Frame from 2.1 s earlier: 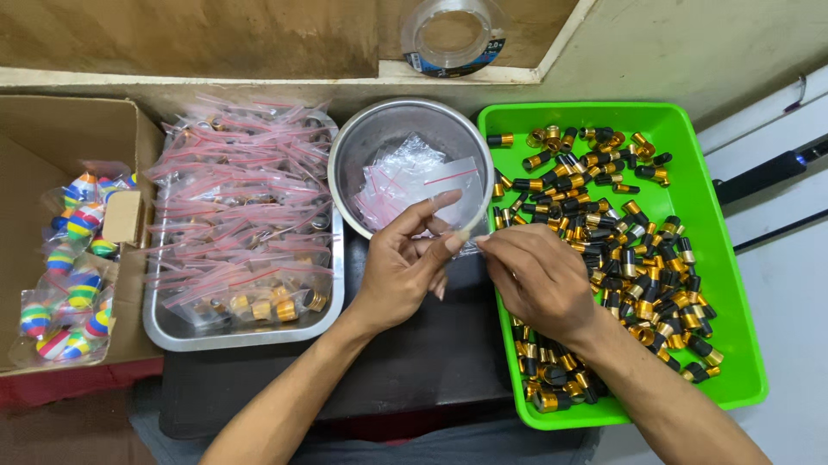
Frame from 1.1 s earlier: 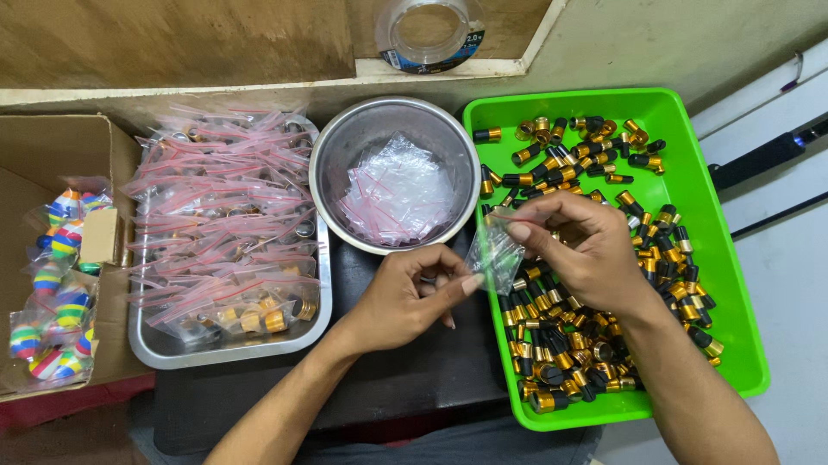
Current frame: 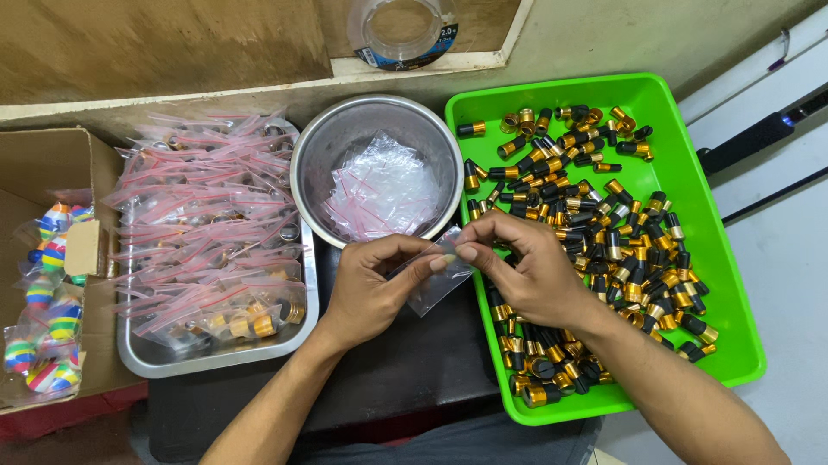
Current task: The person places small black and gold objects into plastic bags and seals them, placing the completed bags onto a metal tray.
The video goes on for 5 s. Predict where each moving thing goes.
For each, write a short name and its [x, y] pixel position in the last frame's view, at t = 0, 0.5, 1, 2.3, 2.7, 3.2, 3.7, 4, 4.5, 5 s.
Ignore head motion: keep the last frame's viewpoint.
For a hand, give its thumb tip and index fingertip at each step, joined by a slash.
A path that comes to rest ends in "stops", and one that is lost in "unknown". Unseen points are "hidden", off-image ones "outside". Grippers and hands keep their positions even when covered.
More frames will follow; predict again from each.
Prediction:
small clear zip bag: [440, 274] [447, 274] [447, 270] [443, 266] [441, 267] [441, 264] [445, 263] [441, 262] [442, 261] [440, 254]
left hand: [442, 264]/[445, 256] [441, 259]/[455, 270] [435, 252]/[452, 262] [460, 283]/[454, 237] [455, 275]/[450, 232] [455, 272]/[449, 232] [459, 277]/[450, 232] [460, 278]/[449, 234] [458, 276]/[449, 234] [456, 276]/[434, 236]
right hand: [462, 250]/[455, 248] [475, 241]/[472, 274] [484, 242]/[468, 243] [461, 281]/[440, 255] [452, 293]/[436, 255] [454, 290]/[444, 264] [451, 290]/[447, 267] [452, 290]/[446, 267] [454, 288]/[446, 264] [578, 218]/[575, 201]

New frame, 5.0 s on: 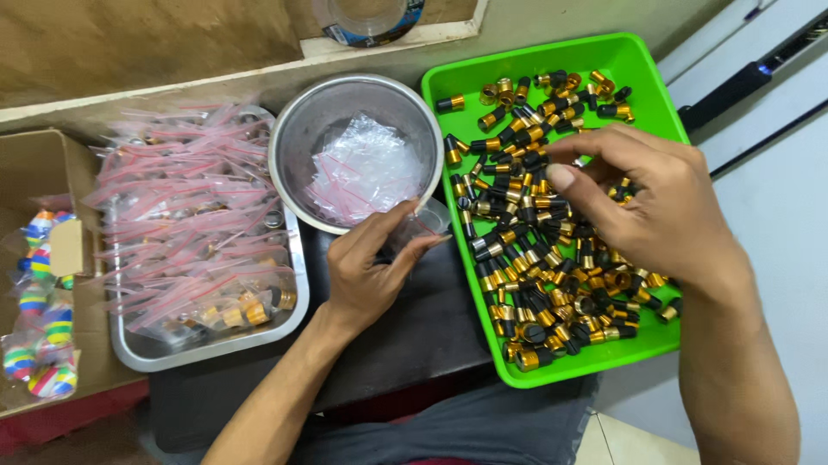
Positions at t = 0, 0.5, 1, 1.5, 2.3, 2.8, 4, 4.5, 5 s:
small clear zip bag: [422, 226] [428, 227] [433, 236] [455, 247] [438, 262] [433, 258] [423, 263] [454, 236] [451, 237]
wide black and gold cap: [617, 278] [618, 279] [619, 280] [551, 263] [466, 229] [453, 224] [435, 252] [453, 237] [445, 245]
left hand: [439, 247]/[414, 209] [443, 249]/[419, 208] [456, 264]/[426, 214] [465, 271]/[455, 226] [439, 261]/[455, 235] [433, 255]/[460, 242] [430, 252]/[462, 240] [449, 274]/[463, 232] [446, 253]/[464, 253]
right hand: [553, 177]/[550, 162] [598, 255]/[582, 238] [618, 300]/[614, 275] [544, 283]/[539, 249] [470, 253]/[451, 221] [466, 245]/[450, 214] [452, 266]/[436, 248] [478, 225]/[472, 220] [471, 226]/[466, 224]

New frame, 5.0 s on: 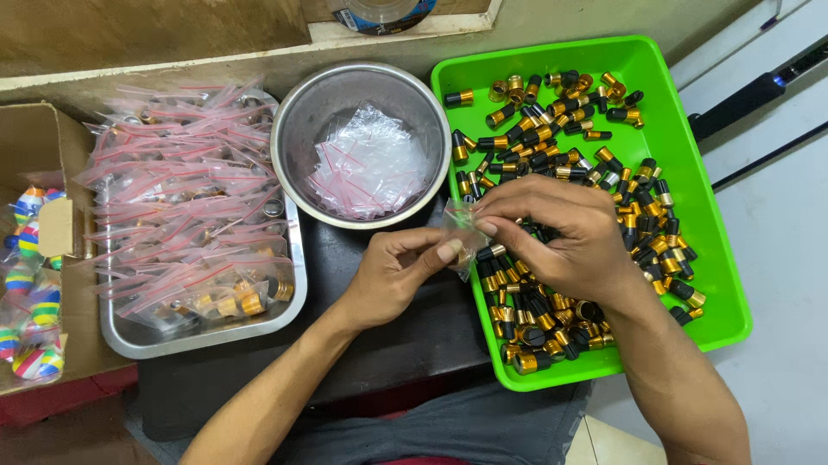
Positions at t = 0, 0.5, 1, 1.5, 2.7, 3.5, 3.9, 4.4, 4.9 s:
small clear zip bag: [461, 236] [456, 232] [454, 229] [454, 233] [446, 252] [437, 249] [464, 218] [230, 290] [134, 319]
wide black and gold cap: [457, 245] [453, 245] [446, 239] [436, 244] [449, 259] [423, 273] [460, 229] [235, 298] [144, 327]
left hand: [453, 253]/[471, 254] [468, 263]/[468, 239] [468, 256]/[470, 237] [470, 266]/[455, 234] [440, 246]/[450, 240] [416, 237]/[427, 226] [413, 240]/[408, 215] [440, 258]/[440, 253] [467, 251]/[449, 267]
right hand: [483, 227]/[478, 225] [483, 218]/[482, 217] [479, 215]/[479, 209] [480, 219]/[473, 209] [456, 247]/[448, 246] [454, 258]/[440, 229] [473, 212]/[463, 210] [227, 299]/[210, 283] [121, 319]/[94, 303]

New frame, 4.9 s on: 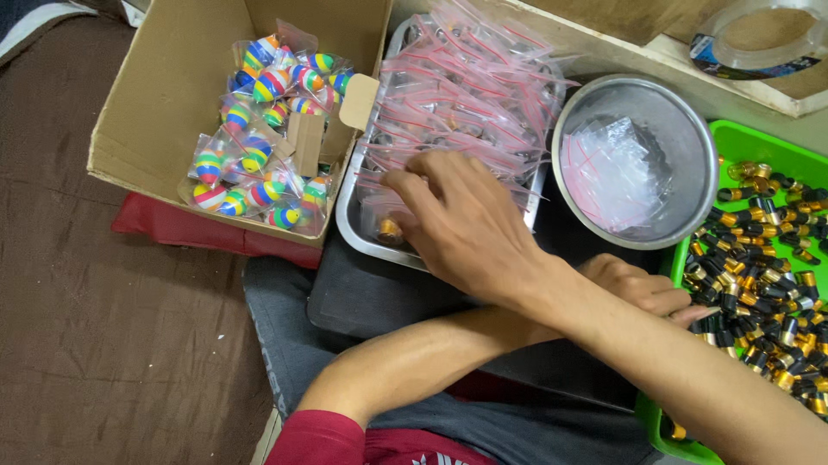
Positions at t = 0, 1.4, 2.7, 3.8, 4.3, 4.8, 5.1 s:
small clear zip bag: hidden hidden [687, 230] [717, 252] [714, 257] stops
left hand: [700, 310]/[654, 311] [694, 312]/[647, 312] [673, 250]/[677, 212] [707, 272]/[736, 235] [708, 275]/[745, 240] [705, 274]/[736, 247] [708, 277]/[739, 250]
right hand: [398, 215]/[395, 191] [642, 169]/[649, 143] [707, 269]/[717, 262] [731, 276]/[724, 254] [722, 269]/[722, 266] [724, 262]/[719, 254] [726, 261]/[721, 253]

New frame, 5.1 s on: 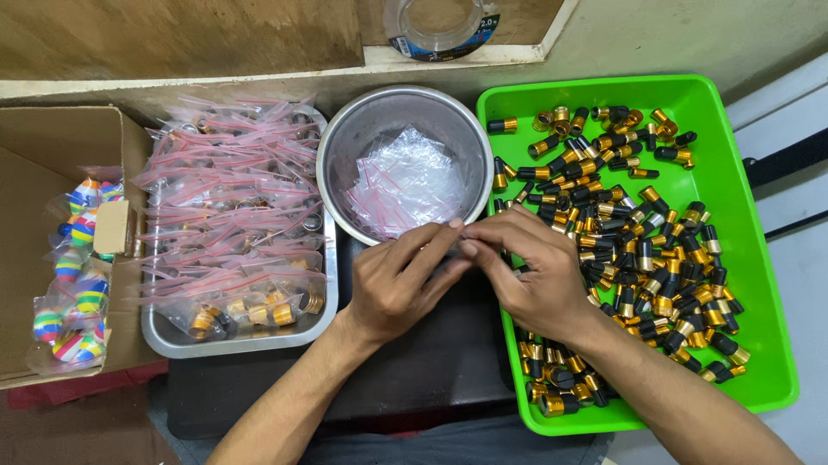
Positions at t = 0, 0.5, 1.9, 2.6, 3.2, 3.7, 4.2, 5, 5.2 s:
small clear zip bag: [457, 245] [456, 260] [463, 271] [468, 263] [466, 255] [467, 257] [472, 260] [481, 269] [483, 283]
left hand: [469, 257]/[463, 229] [482, 275]/[470, 234] [479, 298]/[480, 242] [476, 285]/[473, 241] [473, 276]/[469, 237] [477, 277]/[471, 238] [480, 282]/[476, 243] [478, 284]/[488, 249] [478, 289]/[498, 261]
right hand: [466, 239]/[458, 234] [472, 241]/[475, 264] [475, 277]/[483, 289] [534, 236]/[523, 225] [611, 196]/[619, 179] [566, 207]/[570, 189] [543, 247]/[532, 232] [580, 268]/[558, 235] [580, 260]/[559, 230]

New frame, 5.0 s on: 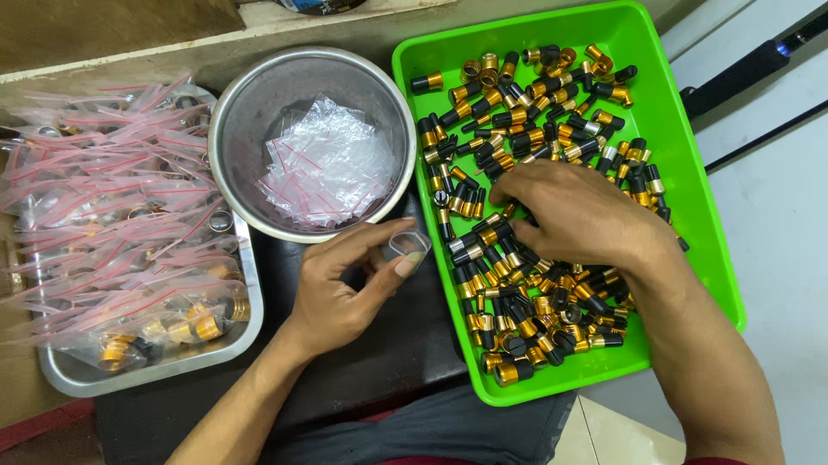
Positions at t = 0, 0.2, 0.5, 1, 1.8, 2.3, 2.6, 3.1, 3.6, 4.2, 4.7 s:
small clear zip bag: [406, 251] [410, 265] [413, 279] [406, 261] [369, 224] [391, 206] [409, 196] [403, 193] [407, 202] [409, 215] [400, 204]
slim black and gold cap: hidden hidden hidden [431, 230] [365, 228] [384, 217] [411, 207] [400, 203] [405, 212] [407, 222] [399, 216]
left hand: [405, 267]/[412, 227] [404, 273]/[425, 238] [407, 263]/[444, 250] [394, 247]/[434, 241] [387, 246]/[385, 212] [393, 220]/[372, 182] [415, 194]/[422, 171] [399, 185]/[405, 173] [397, 190]/[402, 186] [402, 193]/[415, 194] [393, 190]/[401, 187]
right hand: [520, 231]/[495, 197] [520, 221]/[497, 191] [496, 194]/[486, 180] [449, 235]/[444, 213] [394, 222]/[393, 222] [418, 210]/[407, 211] [429, 195]/[425, 189] [426, 182]/[420, 176] [428, 189]/[425, 190] [413, 199]/[412, 200] [425, 196]/[429, 200]

